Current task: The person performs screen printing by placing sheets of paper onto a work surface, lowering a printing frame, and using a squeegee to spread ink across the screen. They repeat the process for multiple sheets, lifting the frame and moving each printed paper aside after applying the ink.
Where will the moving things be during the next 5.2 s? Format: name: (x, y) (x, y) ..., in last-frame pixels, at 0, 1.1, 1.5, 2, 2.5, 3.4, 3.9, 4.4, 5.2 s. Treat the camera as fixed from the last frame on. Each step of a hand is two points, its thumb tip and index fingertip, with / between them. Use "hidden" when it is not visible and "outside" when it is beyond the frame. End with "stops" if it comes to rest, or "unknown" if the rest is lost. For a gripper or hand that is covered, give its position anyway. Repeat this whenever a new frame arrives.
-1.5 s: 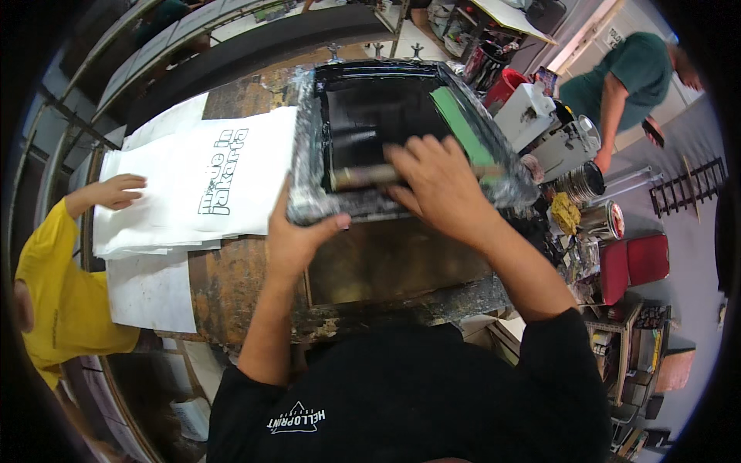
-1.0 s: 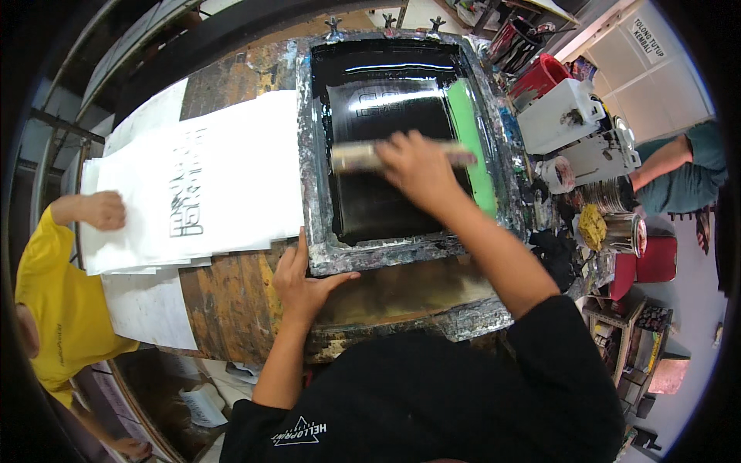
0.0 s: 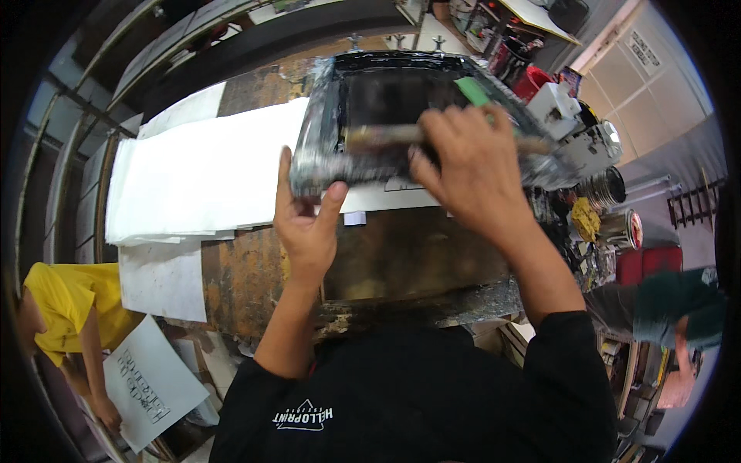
ink-stained screen printing frame: (411, 116) (419, 61) (428, 67) (417, 34) (414, 118) (407, 150) (419, 130) (383, 49) (422, 57)
wooden squeegee: (446, 137) (432, 35) (449, 44) (442, 97) (435, 140) (401, 84) (435, 177) (428, 13) (443, 28)
white paper sheet: hidden (404, 152) (403, 154) (402, 150) (388, 200) hidden hidden (389, 138) (234, 176)
left hand: (344, 191)/(289, 154) (410, 211)/(400, 173) (422, 181)/(415, 165) (456, 213)/(441, 178) (340, 202)/(304, 156) (359, 261)/(315, 214) (343, 213)/(302, 180) (392, 202)/(343, 164) (363, 177)/(358, 161)
right hand: (413, 153)/(432, 129) (373, 19)/(435, 37) (384, 32)/(434, 38) outside/(447, 22) (399, 155)/(414, 121) (375, 89)/(386, 80) (412, 191)/(427, 166) (400, 21)/(434, 5) (384, 5)/(430, 3)

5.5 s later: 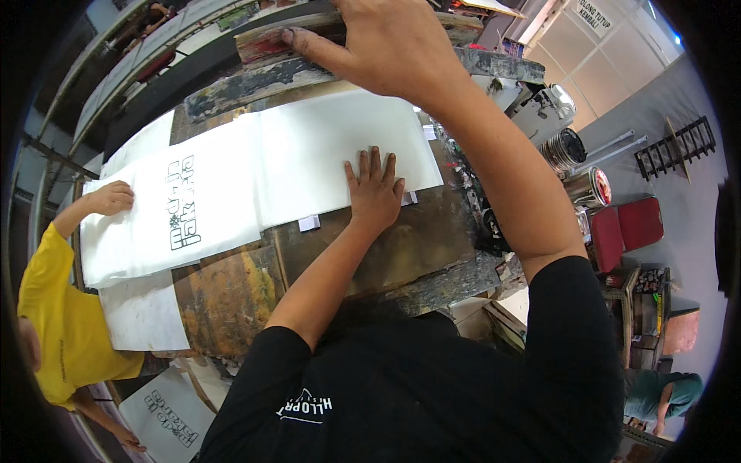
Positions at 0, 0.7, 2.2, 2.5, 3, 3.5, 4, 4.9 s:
ink-stained screen printing frame: (336, 64) (343, 100) (355, 121) (340, 73) (327, 55) (329, 42) (321, 31) (324, 51)
wooden squeegee: (359, 29) (364, 76) (375, 179) (365, 75) (357, 23) (356, 13) outside (349, 15)
white paper sheet: (345, 156) (342, 171) hidden (335, 176) (336, 143) (134, 370) stops
left hand: (399, 179)/(390, 155) (276, 163)/(222, 138) (309, 228)/(260, 196) (326, 213)/(273, 186) (295, 171)/(265, 156) (241, 195)/(208, 171) (387, 187)/(372, 161) (384, 190)/(380, 169)
right hand: (294, 26)/(341, 8) (299, 78)/(327, 23) (354, 202)/(360, 176) (322, 92)/(349, 71) (305, 33)/(343, 21) (288, 22)/outside (257, 0)/(347, 10) (262, 14)/(335, 21)

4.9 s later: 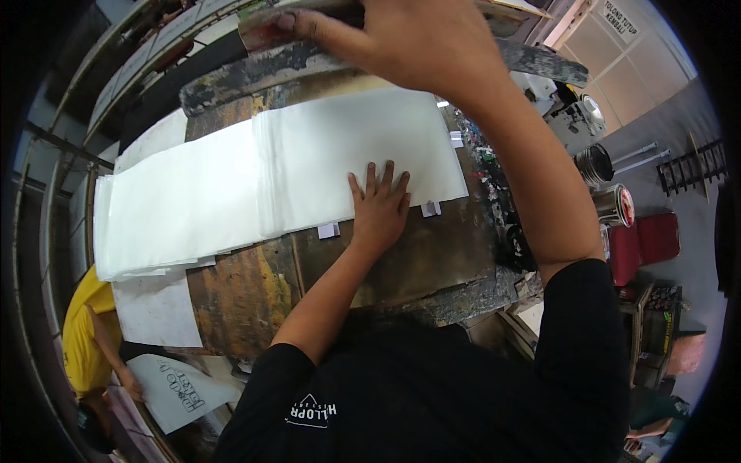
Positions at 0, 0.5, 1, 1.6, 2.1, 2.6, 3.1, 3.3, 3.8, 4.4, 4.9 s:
ink-stained screen printing frame: (347, 58) (333, 57) (381, 148) (376, 146) (378, 128) (373, 72) (362, 84) (365, 93) (350, 52) (344, 55) (371, 114)
wooden squeegee: (376, 17) (392, 158) (397, 223) (360, 78) (399, 192) (384, 66) (386, 73) (386, 63) (369, 13) (362, 10) (395, 161)
white paper sheet: (361, 160) (354, 163) hidden hidden hidden (358, 177) (340, 182) (258, 192) (118, 353) stops
white paper sheet: hidden hidden hidden hidden hidden hidden hidden (413, 187) (354, 162) (364, 158) (346, 220)
left hand: (407, 197)/(403, 175) (375, 175)/(354, 144) (339, 261)/(295, 227) (345, 272)/(294, 230) (333, 236)/(289, 201) (359, 235)/(310, 207) (293, 194)/(264, 182) (203, 236)/(184, 231) (413, 199)/(407, 171) (418, 202)/(413, 175) (317, 218)/(268, 175)
right hand: (273, 16)/(360, 22) (290, 7)/(370, 14) (378, 240)/(376, 220) (342, 93)/(348, 81) (373, 207)/(385, 182) (324, 94)/(365, 65) (318, 92)/(363, 63) (308, 78)/(356, 47) (269, 24)/(365, 25) (282, 29)/(353, 17) (364, 183)/(362, 128)

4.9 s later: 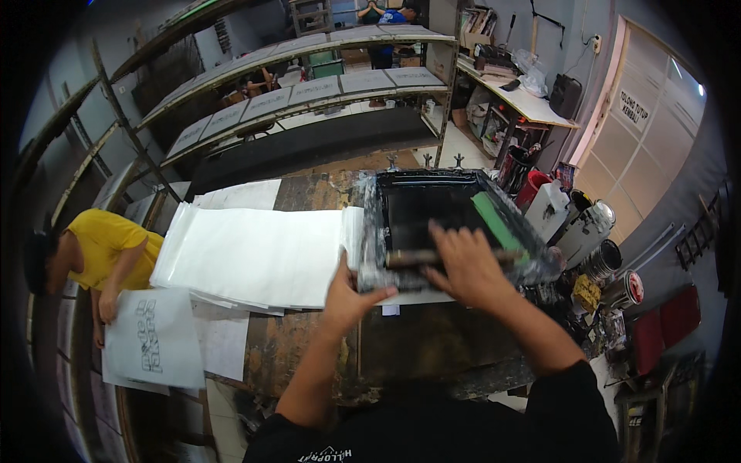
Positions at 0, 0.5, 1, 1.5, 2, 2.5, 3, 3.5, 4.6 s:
ink-stained screen printing frame: (440, 222) (435, 247) (432, 245) (451, 218) (444, 183) (439, 191) (447, 186) (429, 196) (433, 255)
wooden squeegee: (454, 257) (432, 269) (422, 206) (459, 253) (455, 172) (453, 163) (456, 164) hidden (428, 213)
white paper sheet: (411, 297) (411, 297) (411, 297) (411, 297) (423, 264) (374, 250) (340, 230) (340, 230) hidden
white paper sheet: hidden hidden hidden hidden hidden (473, 258) (429, 256) (426, 257) hidden
left hand: (389, 293)/(352, 256) (386, 346)/(361, 310) (382, 340)/(356, 303) (386, 283)/(357, 256) (412, 307)/(374, 280) (313, 275)/(291, 260) (456, 292)/(454, 271) (423, 262)/(392, 237) (389, 344)/(355, 302)
right hand: (430, 271)/(434, 231) (419, 282)/(417, 264) (402, 214)/(410, 205) (428, 265)/(441, 245) (418, 180)/(445, 169) (413, 171)/(441, 158) (402, 150)/(445, 163) (409, 170)/(439, 167) (409, 222)/(419, 213)

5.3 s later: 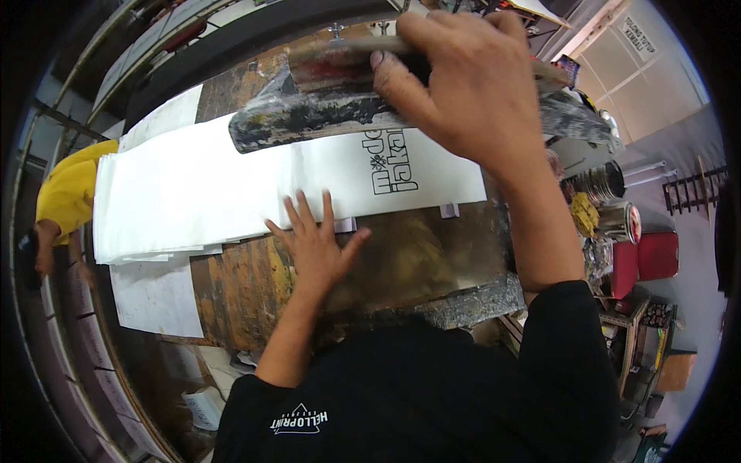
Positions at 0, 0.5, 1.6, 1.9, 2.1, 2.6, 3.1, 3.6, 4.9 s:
ink-stained screen printing frame: (399, 93) (377, 55) (400, 24) (384, 43) (401, 111) (395, 149) (396, 141) (398, 107) (396, 145)
wooden squeegee: (428, 64) (417, 15) hidden hidden (419, 103) (397, 150) (393, 102) (425, 92) (407, 210)
white paper sheet: (388, 171) (352, 138) (282, 98) (282, 98) (282, 98) hidden hidden hidden hidden
white paper sheet: hidden hidden (385, 149) (387, 154) (381, 184) stops
left hand: (368, 228)/(314, 182) (272, 194)/(246, 174) (435, 197)/(427, 168) (439, 190)/(421, 151) (354, 195)/(312, 142) (355, 266)/(307, 218) (355, 263)/(306, 216) (364, 213)/(294, 159) (354, 262)/(309, 217)
right hand: (380, 65)/(413, 42) (382, 1)/(428, 24) outside/(465, 15) outside/(421, 5) (383, 108)/(407, 86) (381, 166)/(380, 147) (369, 116)/(376, 100) (389, 97)/(414, 70) (392, 222)/(383, 197)

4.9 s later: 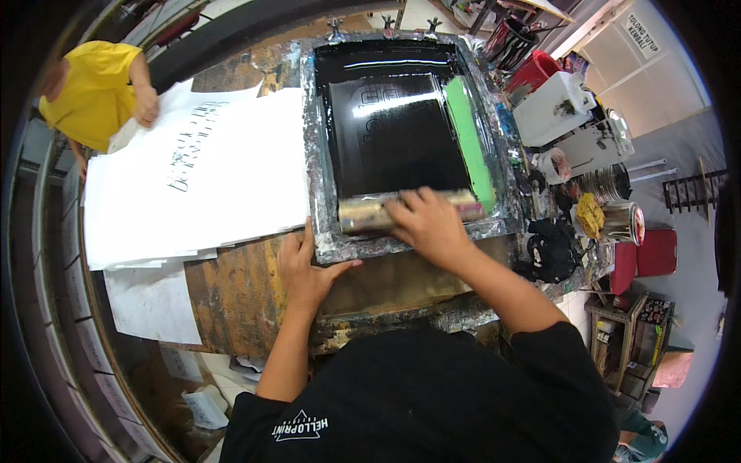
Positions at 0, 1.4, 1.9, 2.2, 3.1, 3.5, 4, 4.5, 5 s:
ink-stained screen printing frame: (399, 141) (354, 30) (401, 54) (416, 62) (396, 54) (401, 142) (400, 142) (410, 136) (362, 54)
wooden squeegee: (411, 210) outside (436, 20) (457, 26) (423, 187) (416, 218) (383, 62) (435, 199) (414, 1)
white paper sheet: hidden (383, 140) (250, 173) (196, 164) stops
white paper sheet: hidden hidden (429, 163) (403, 162) (403, 176) hidden hidden hidden (381, 142)
left hand: (355, 264)/(307, 218) (386, 208)/(339, 166) (186, 210)/(166, 196) (435, 195)/(431, 162) (417, 176)/(374, 133) (364, 262)/(306, 214) (360, 271)/(303, 221) (357, 240)/(292, 191) (387, 223)/(329, 176)
right hand: (396, 223)/(386, 196) outside/(423, 8) outside/(452, 0) (386, 6)/(443, 1) outside/(437, 13) (400, 240)/(393, 216) (359, 70)/(365, 58) (413, 201)/(427, 175) (402, 5)/outside

